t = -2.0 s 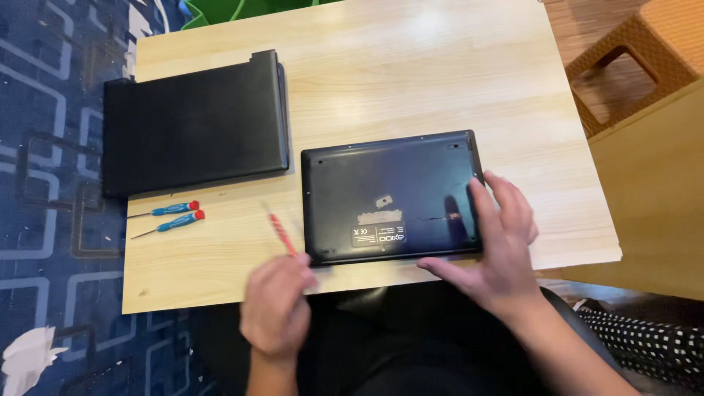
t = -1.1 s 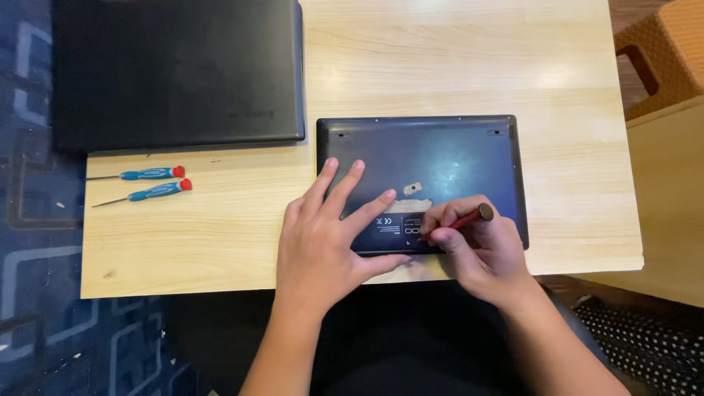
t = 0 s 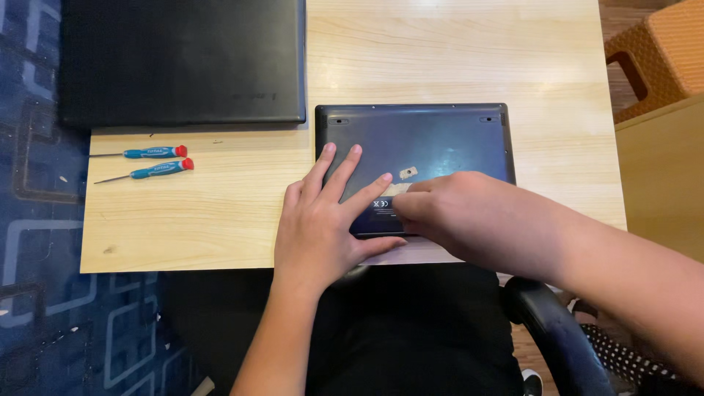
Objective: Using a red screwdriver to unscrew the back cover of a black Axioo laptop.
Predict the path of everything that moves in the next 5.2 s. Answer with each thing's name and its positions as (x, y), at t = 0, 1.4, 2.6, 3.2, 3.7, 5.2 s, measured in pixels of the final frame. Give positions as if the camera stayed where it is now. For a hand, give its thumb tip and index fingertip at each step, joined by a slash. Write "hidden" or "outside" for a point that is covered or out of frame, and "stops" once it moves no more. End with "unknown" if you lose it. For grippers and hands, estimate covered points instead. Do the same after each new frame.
black Axioo laptop: (415, 169) (415, 169) (422, 170) (441, 182) (438, 171) (398, 176)
red screwdriver: hidden hidden (614, 162) (619, 168) (601, 149) (573, 252)
left hand: (400, 240)/(391, 181) (400, 241)/(388, 179) (338, 191)/(289, 152) (302, 213)/(301, 169) (294, 203)/(301, 160) (387, 234)/(358, 175)
right hand: (404, 237)/(425, 234) (470, 230)/(423, 250) (605, 179)/(569, 158) (610, 186)/(578, 164) (599, 166)/(560, 157) (548, 257)/(541, 250)

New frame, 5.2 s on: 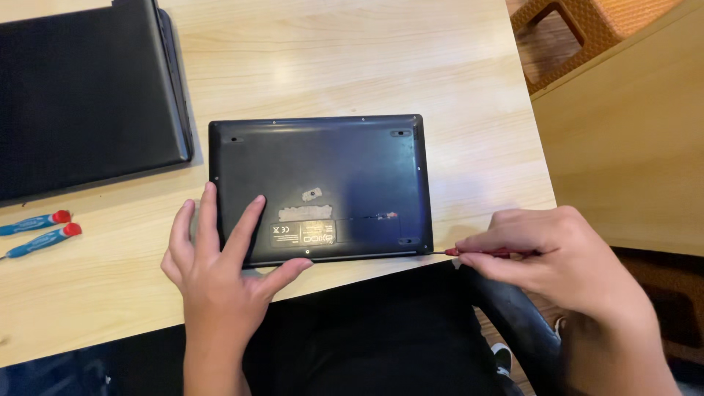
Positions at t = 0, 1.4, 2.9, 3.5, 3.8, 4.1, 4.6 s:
black Axioo laptop: (319, 190) (308, 158) stops
red screwdriver: (487, 253) hidden hidden hidden (431, 223) hidden hidden
left hand: (308, 260)/(263, 205) (402, 234)/(399, 197) stops
right hand: (464, 262)/(457, 255) (437, 234)/(451, 241) (433, 236)/(448, 236) (435, 222)/(435, 222) (424, 236)/(413, 218) (433, 228)/(401, 228) (421, 228)/(402, 210)

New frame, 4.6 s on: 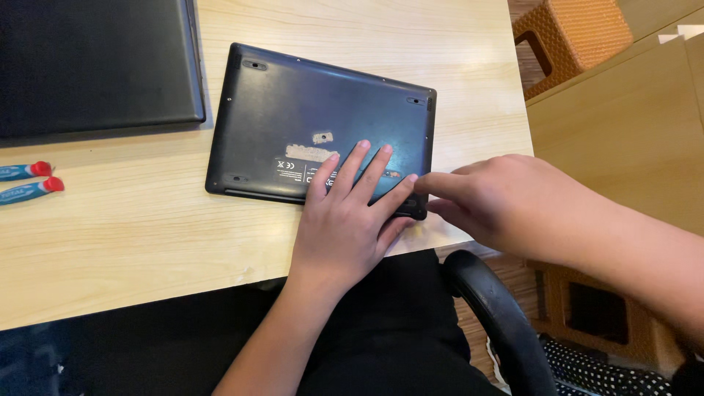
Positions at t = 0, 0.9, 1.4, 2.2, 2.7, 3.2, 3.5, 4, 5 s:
right hand: (436, 208)/(417, 192) (439, 210)/(428, 191) (435, 224)/(423, 189) (439, 214)/(432, 190) (449, 212)/(416, 192) (445, 210)/(431, 188) (446, 213)/(428, 187) (445, 214)/(426, 187) (442, 207)/(451, 207)

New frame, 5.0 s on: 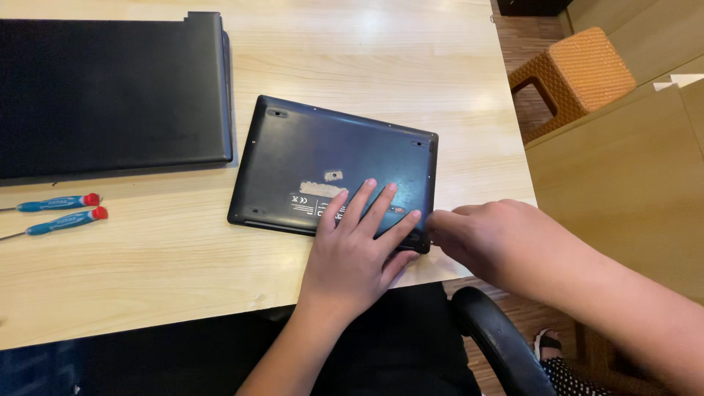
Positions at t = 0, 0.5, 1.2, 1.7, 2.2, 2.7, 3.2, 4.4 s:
red screwdriver: hidden hidden (485, 234) (481, 255) (453, 271) (457, 271) (456, 270) (476, 256)
right hand: (443, 244)/(452, 244) (454, 250)/(416, 230) (460, 239)/(469, 237) (475, 254)/(478, 236) (453, 269)/(451, 261) (454, 269)/(453, 260) (453, 269)/(451, 259) (465, 257)/(457, 253)

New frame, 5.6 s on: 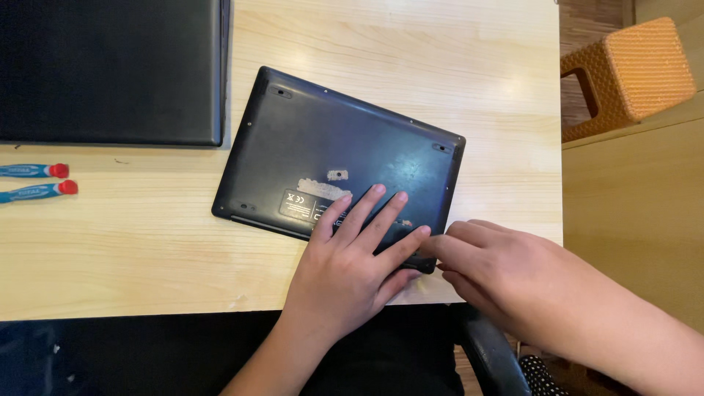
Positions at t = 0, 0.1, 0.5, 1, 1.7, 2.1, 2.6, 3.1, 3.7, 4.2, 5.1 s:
red screwdriver: hidden hidden (456, 268) (448, 265) (469, 266) (468, 267) (468, 268) (481, 262) (478, 286) stops
right hand: (449, 272)/(429, 259) (438, 277)/(437, 258) (438, 283)/(420, 244) (447, 269)/(452, 249) (453, 276)/(456, 260) (455, 278)/(453, 270) (459, 279)/(457, 277) (472, 266)/(465, 257) (456, 276)/(458, 276) stops

